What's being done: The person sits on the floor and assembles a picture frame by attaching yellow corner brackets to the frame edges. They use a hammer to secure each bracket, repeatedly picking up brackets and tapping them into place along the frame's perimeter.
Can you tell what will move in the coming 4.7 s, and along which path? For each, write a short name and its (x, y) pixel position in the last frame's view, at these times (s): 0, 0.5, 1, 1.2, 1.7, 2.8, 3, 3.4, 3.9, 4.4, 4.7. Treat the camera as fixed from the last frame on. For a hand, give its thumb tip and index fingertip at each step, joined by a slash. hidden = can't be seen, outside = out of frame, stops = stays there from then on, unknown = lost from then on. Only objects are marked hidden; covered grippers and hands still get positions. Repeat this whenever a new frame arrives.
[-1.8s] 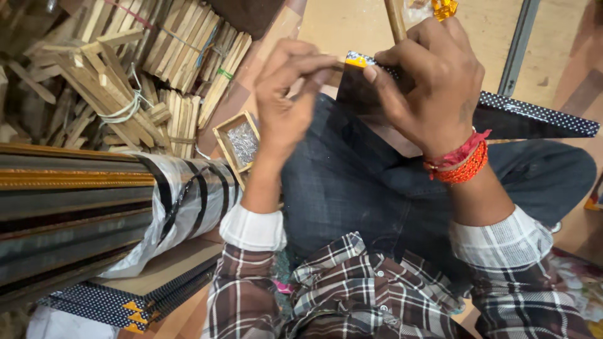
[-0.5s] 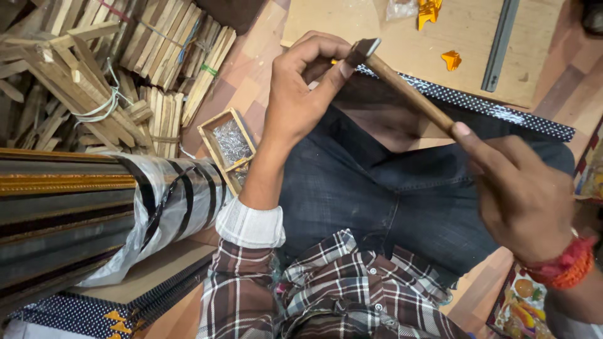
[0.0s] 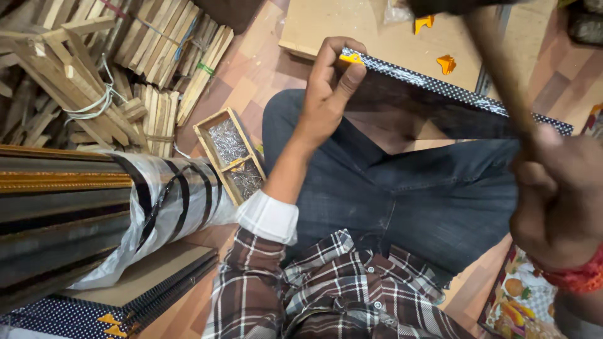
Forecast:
picture frame with black polka-dot border: (443, 105) (446, 103) (445, 103) (446, 101) (443, 104) (344, 73) (334, 66) (337, 61) (332, 67) stops
wooden-handled hammer: (499, 75) (442, 86) (426, 90) (454, 78) (417, 90) (393, 217) stops
yellow corner bracket: (351, 58) (355, 56) (356, 52) (356, 52) (358, 54) (228, 7) (240, 2) outside (240, 6) (239, 7) (240, 2)
yellow corner bracket: (446, 64) (446, 64) (446, 64) (446, 64) (446, 64) (450, 63) (459, 54) (486, 28) (486, 60) (477, 64) (481, 72)
left hand: (364, 67)/(359, 52) (370, 70)/(361, 47) (370, 66)/(360, 44) (371, 66)/(360, 44) (373, 65)/(362, 42) (309, 26)/(311, 1) (437, 93)/(439, 63) (456, 76)/(473, 36) (442, 69)/(454, 41) (425, 73)/(450, 45) (417, 79)/(445, 54)
right hand: (511, 154)/(514, 119) (504, 153)/(492, 114) (491, 159)/(481, 124) (495, 154)/(481, 120) (479, 154)/(461, 114) (444, 73)/(446, 58) (436, 62)/(439, 60) (489, 41)/(498, 33) (463, 67)/(479, 55) (451, 66)/(466, 60) (443, 81)/(465, 72)

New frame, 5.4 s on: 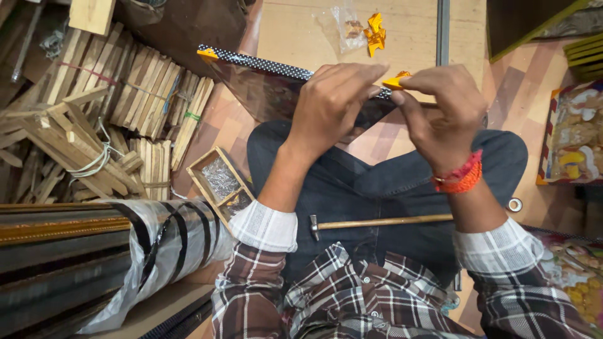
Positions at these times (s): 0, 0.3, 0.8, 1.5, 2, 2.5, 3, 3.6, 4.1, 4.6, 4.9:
wooden-handled hammer: (379, 222) (379, 222) (379, 222) (379, 222) (379, 222) (379, 222) (448, 157) (458, 142) (430, 130) (502, 125) (437, 126)
yellow corner bracket: (207, 53) (208, 44) (209, 38) (212, 30) (207, 44) (217, 37) (220, 41) (212, 43) (214, 37) stops
yellow corner bracket: (393, 83) (392, 89) (391, 83) (392, 85) (385, 101) (389, 104) (384, 110) (384, 110) (381, 104) stops
left hand: (367, 90)/(384, 67) (318, 87)/(318, 71) (226, 173)/(225, 166) (216, 165)/(214, 162) (359, 104)/(360, 95) (385, 103)/(385, 94) (381, 106)/(379, 99) (379, 109)/(377, 95) (378, 109)/(377, 71) (378, 109)/(375, 73) (379, 109)/(381, 74)
right hand: (397, 92)/(408, 87) (398, 95)/(406, 91) (400, 89)/(408, 89) (400, 92)/(410, 92) (392, 106)/(402, 103) (376, 191)/(376, 163) (462, 204)/(466, 179) (484, 194)/(487, 167) (484, 187)/(478, 158) (495, 182)/(487, 146) (481, 180)/(469, 147)

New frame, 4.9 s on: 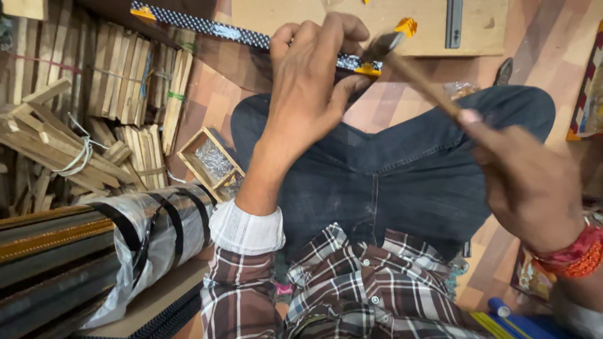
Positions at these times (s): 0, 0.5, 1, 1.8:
picture frame with black polka-dot border: (256, 58) (259, 53) (352, 62) (387, 85)
wooden-handled hammer: (433, 94) (440, 120) (485, 90) (272, 25)
yellow corner bracket: (367, 70) (368, 64) (266, 7) (263, 63)
left hand: (363, 78)/(359, 35) (378, 79)/(367, 55) (285, 32)/(267, 22) (245, 83)/(232, 67)
right hand: (489, 153)/(473, 117) (456, 172)/(461, 144) (447, 152)/(461, 120) (281, 71)/(291, 63)

